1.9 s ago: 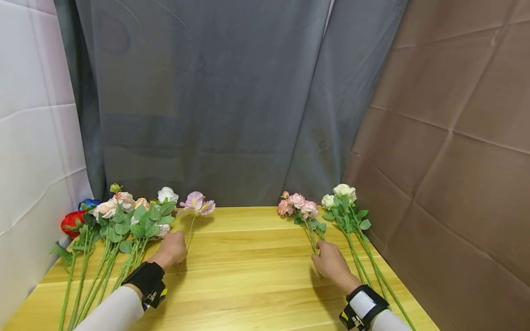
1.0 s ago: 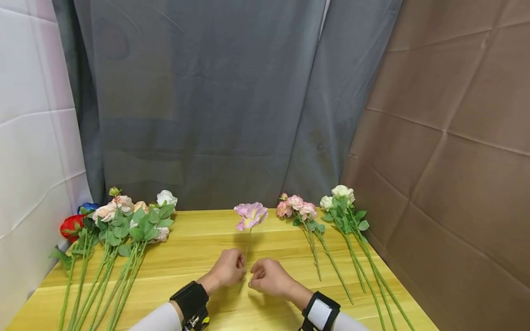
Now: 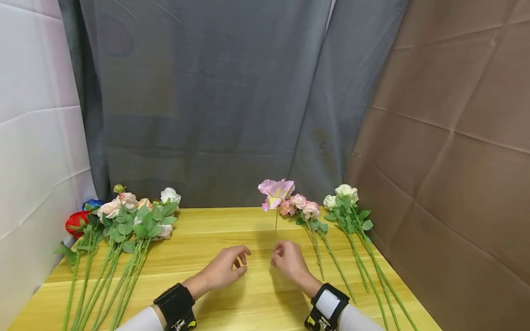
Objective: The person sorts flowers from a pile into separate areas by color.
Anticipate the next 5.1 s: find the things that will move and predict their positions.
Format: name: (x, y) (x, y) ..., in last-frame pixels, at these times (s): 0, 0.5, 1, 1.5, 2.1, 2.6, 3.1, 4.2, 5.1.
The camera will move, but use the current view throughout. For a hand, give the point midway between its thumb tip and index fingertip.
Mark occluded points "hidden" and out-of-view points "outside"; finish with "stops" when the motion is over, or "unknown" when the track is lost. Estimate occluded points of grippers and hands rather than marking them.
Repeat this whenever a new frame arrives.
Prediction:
lilac iris flower: (276, 197) (303, 189) (302, 194) stops
single white rose: (157, 225) (157, 225) (157, 225) (160, 230) (163, 232) (197, 231) (232, 230) (268, 242) (270, 250)
left hand: (255, 261) (172, 260) (145, 263) (152, 263) (159, 258) (202, 253) (239, 250) (222, 248) (142, 258)
right hand: (281, 256) (305, 240) (309, 239) (309, 239) (307, 236) (272, 246) (247, 265) (286, 283) (285, 287)

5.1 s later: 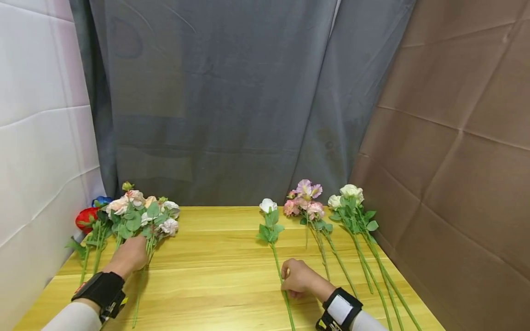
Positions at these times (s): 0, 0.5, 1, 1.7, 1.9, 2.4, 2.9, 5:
single white rose: (274, 248) (270, 249) (261, 246) stops
white flower spray with green bud: (151, 235) (153, 233) (155, 230) (182, 225) (184, 227) (210, 226) (236, 225) (270, 227)
right hand: (288, 286) (287, 284) (283, 276) (270, 264) (262, 269) (255, 270) (243, 272) (292, 262)

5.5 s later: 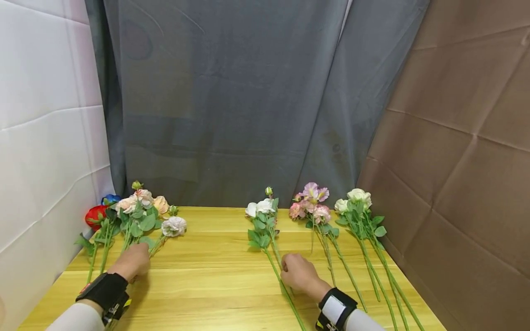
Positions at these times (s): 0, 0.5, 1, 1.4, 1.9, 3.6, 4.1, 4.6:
off-white peony with bud: (154, 239) (155, 239) (171, 232) (210, 230) (239, 230) (261, 232) stops
single peach rose: (147, 226) (147, 226) (147, 226) (147, 226) (147, 226) (147, 226) (142, 234) (138, 241)
right hand: (294, 272) (289, 258) (282, 256) (256, 271) (240, 279) (275, 262) stops

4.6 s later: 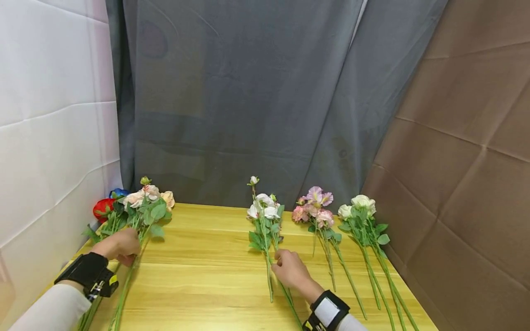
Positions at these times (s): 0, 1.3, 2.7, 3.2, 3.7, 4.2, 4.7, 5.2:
single peach rose: (147, 234) (227, 227) (223, 247) stops
blush peony spray with leaves: (136, 222) (136, 222) (136, 222) (148, 221) (160, 221) (173, 221) (200, 226) (223, 225)
left hand: (142, 247) (233, 245) (129, 253) unknown
right hand: (279, 261) (230, 275) (242, 281) (253, 269) (265, 265) (255, 268) (228, 272) (226, 268)

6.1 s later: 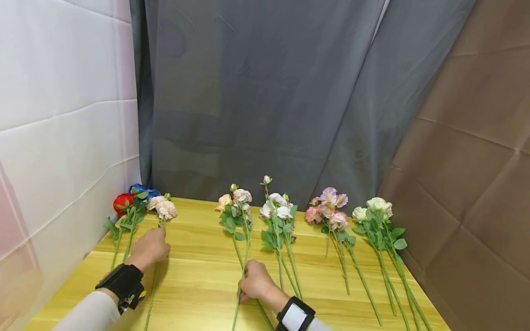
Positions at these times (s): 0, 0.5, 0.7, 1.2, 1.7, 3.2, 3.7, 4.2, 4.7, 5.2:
blush double peony stem: (161, 232) (170, 231) (173, 231) (179, 231) (221, 224) (231, 235) stops
blue rose: hidden hidden hidden hidden hidden (137, 220) (155, 220) (173, 220) (191, 220) (196, 242)
right hand: (247, 279) (245, 277) (249, 270) (253, 262) (225, 268) (250, 263) (247, 262) (239, 230) (197, 255) (205, 266)

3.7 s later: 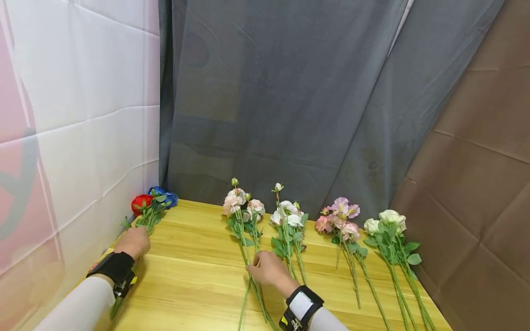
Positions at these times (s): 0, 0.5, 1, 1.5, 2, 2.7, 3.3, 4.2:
blush double peony stem: (243, 238) (243, 238) (243, 238) (243, 238) (243, 238) (219, 248) (247, 230) (250, 233)
blue rose: (170, 221) (187, 222) (205, 223) (208, 244) (198, 242) (188, 236) (187, 232) (193, 236)
right hand: (257, 267) (250, 234) (209, 257) (216, 268) (207, 267) (237, 261) (260, 245) (254, 242)

